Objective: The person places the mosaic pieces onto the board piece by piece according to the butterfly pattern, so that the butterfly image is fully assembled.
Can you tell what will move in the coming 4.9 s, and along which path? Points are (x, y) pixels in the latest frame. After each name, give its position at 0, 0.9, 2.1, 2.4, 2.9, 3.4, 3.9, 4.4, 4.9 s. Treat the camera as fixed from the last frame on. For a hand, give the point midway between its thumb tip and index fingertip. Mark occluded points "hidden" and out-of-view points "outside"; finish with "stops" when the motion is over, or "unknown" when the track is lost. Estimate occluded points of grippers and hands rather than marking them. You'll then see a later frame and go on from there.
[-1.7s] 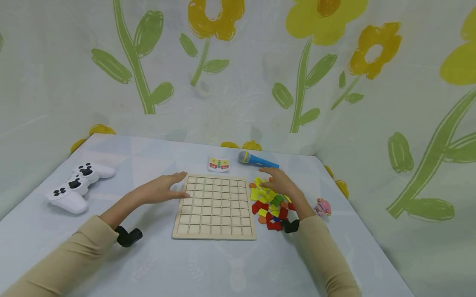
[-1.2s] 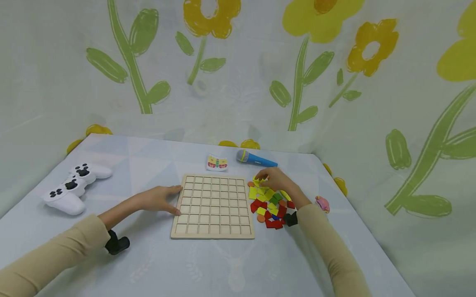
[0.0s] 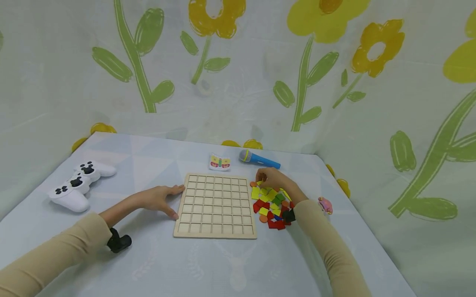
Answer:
yellow square mosaic tile: (260, 183) (242, 180) (194, 184) stops
right hand: (256, 185) (240, 179) (194, 182) (191, 182) (190, 183) (199, 182) (230, 184) (252, 189) (254, 191)

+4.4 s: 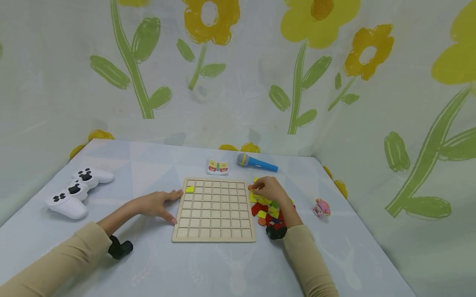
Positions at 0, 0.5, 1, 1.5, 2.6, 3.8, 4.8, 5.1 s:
yellow square mosaic tile: (253, 194) (253, 193) (254, 193) (246, 188) (199, 188) stops
right hand: (250, 192) (252, 193) (253, 193) (244, 186) (198, 185) (223, 184) (268, 206) (273, 214)

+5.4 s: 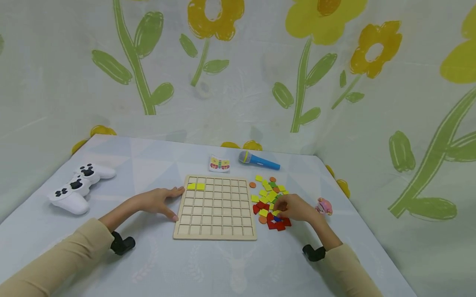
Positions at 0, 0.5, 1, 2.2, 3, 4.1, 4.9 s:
yellow square mosaic tile: (275, 212) (267, 203) (242, 192) (209, 187) stops
right hand: (274, 214) (265, 204) (239, 191) (206, 186) (210, 185) (249, 184) (246, 181)

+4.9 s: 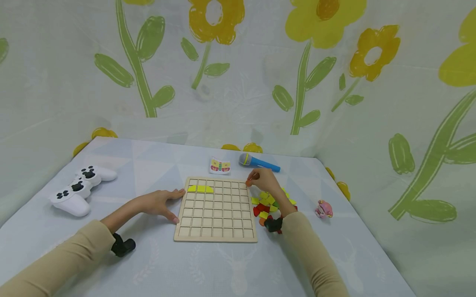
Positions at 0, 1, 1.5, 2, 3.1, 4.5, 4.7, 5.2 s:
orange round mosaic tile: (249, 183) (218, 189) stops
yellow square mosaic tile: (267, 187) (267, 187) (267, 187) hidden (264, 184) (228, 190) stops
right hand: (246, 183) (215, 188) (219, 188) (243, 184) (261, 185) (226, 188) stops

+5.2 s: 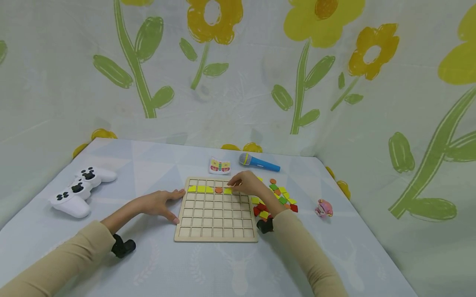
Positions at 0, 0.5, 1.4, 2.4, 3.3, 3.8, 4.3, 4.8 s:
yellow square mosaic tile: (256, 200) (256, 200) (256, 201) (236, 190) stops
right hand: (228, 189) (246, 195) (253, 203) (234, 187) (238, 188) (258, 198) (271, 209) (271, 211)

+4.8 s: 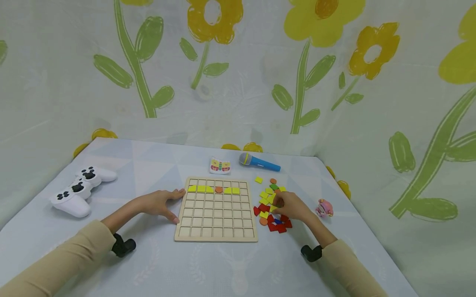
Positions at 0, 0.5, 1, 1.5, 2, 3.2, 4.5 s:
yellow square mosaic tile: (273, 209) (272, 204) (252, 195) (244, 191) stops
yellow square mosaic tile: (264, 195) (264, 195) hidden hidden hidden (264, 194) (198, 195)
right hand: (271, 211) (271, 206) (250, 193) (240, 189) (240, 190) (260, 194) (197, 192)

